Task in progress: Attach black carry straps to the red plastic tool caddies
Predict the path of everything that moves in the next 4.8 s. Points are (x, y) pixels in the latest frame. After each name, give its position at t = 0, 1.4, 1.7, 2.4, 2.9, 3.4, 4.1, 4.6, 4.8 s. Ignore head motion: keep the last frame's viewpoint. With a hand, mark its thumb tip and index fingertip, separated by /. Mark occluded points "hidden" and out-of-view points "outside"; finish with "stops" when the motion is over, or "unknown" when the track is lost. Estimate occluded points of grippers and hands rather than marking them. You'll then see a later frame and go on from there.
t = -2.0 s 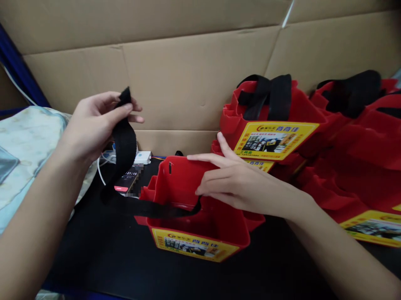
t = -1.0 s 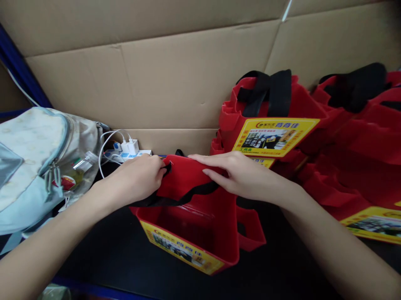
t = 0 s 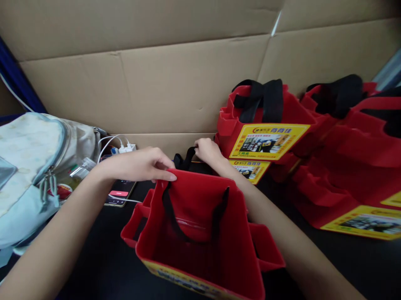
red plastic tool caddy: (199, 233) (192, 224) (195, 225) (200, 220) (202, 221) (205, 237) stops
black carry strap: (191, 238) (194, 183) (193, 184) (191, 184) (191, 183) (197, 186) (180, 156) (188, 172) (182, 174)
left hand: (177, 175)/(169, 182) (173, 170)/(160, 177) (175, 173)/(161, 182) (174, 178)/(162, 184) (149, 167)/(150, 171) (152, 154)/(150, 153) (154, 153)/(162, 151) (176, 169)/(185, 157) (179, 169)/(180, 163)
right hand: (196, 149)/(192, 149) (172, 154)/(168, 157) (174, 155)/(169, 156) (223, 186)/(216, 190) (242, 211)/(206, 185) (227, 182)/(219, 162) (209, 159)/(200, 166) (191, 172)/(184, 172) (190, 178)/(185, 175)

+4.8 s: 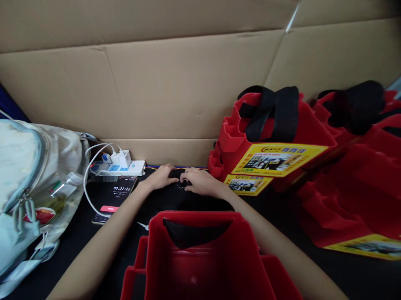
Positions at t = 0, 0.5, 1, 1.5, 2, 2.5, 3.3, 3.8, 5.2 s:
black carry strap: (179, 192) (174, 191) (179, 188) (174, 179) (181, 172) (195, 182) (192, 175) (187, 176) (189, 177)
left hand: (175, 178)/(177, 171) (170, 161)/(167, 164) (178, 168)/(175, 169) (120, 135)/(112, 136) unknown
right hand: (187, 190)/(182, 186) (181, 182)/(182, 178) (187, 187)/(187, 180) (206, 193)/(202, 188) (203, 171)/(202, 176) (219, 180)/(218, 187) (220, 173)/(227, 177) (187, 181)/(186, 177) (191, 160)/(187, 157)

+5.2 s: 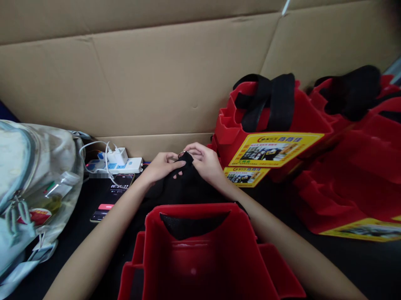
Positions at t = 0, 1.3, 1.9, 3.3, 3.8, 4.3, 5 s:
black carry strap: (185, 171) (177, 165) (182, 170) (183, 167) (185, 168) (182, 168) (181, 168)
left hand: (186, 162)/(184, 162) (181, 155)/(173, 156) (178, 161)/(181, 154) (179, 160)/(184, 157) (183, 162)/(186, 163) (176, 159)/(183, 156) (177, 160)/(182, 160)
right hand: (187, 154)/(184, 151) (179, 160)/(183, 154) (189, 155)/(190, 155) (182, 160)/(185, 156) (185, 160)/(189, 157) (185, 157)/(177, 151) (182, 161)/(185, 157)

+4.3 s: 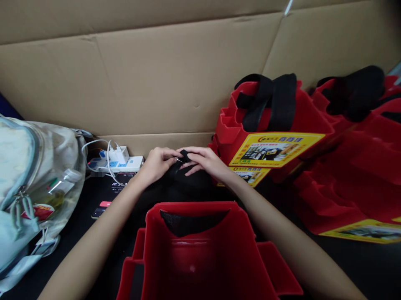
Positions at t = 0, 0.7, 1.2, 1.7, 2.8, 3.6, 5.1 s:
left hand: (176, 158)/(184, 155) (177, 159)/(183, 159) (175, 165)/(174, 168) (172, 163)/(168, 167) (180, 159)/(178, 158) (178, 158)/(174, 160) (176, 163)/(170, 158)
right hand: (185, 156)/(178, 150) (183, 160)/(185, 156) (189, 172)/(192, 167) (198, 153)/(203, 149) (180, 162)/(177, 154) (185, 158)/(182, 157) (190, 151)/(189, 148)

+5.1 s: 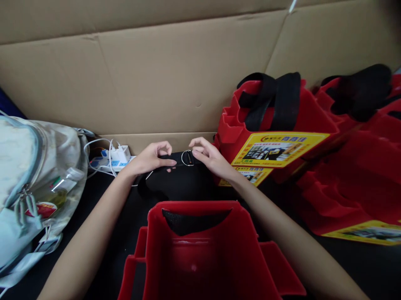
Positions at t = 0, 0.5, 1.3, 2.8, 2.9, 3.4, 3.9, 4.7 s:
red plastic tool caddy: (203, 257) (203, 257) (203, 257) (203, 257) (203, 257) (205, 265) (197, 244) (195, 248)
black carry strap: (182, 161) (176, 156) (179, 253) (191, 242) (186, 247) (186, 247) (186, 247) (192, 217)
left hand: (178, 163)/(172, 157) (165, 155)/(161, 156) (159, 197)/(160, 195) (154, 292)/(178, 278) (138, 228)/(152, 213) (162, 211)/(171, 191) (168, 180)/(172, 169) (171, 264)/(184, 244)

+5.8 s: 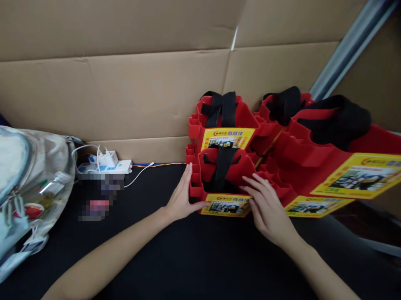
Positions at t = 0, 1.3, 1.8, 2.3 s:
red plastic tool caddy: (226, 183) (227, 187) (223, 194) (160, 210)
black carry strap: (222, 165) (222, 165) (222, 165) (160, 187)
left hand: (208, 207)/(192, 166) (154, 210)/(162, 200) (152, 207)/(160, 198) (152, 197)/(158, 202)
right hand: (249, 200)/(240, 185) (170, 221)/(160, 214) (236, 220)/(223, 210) (172, 229)/(172, 227)

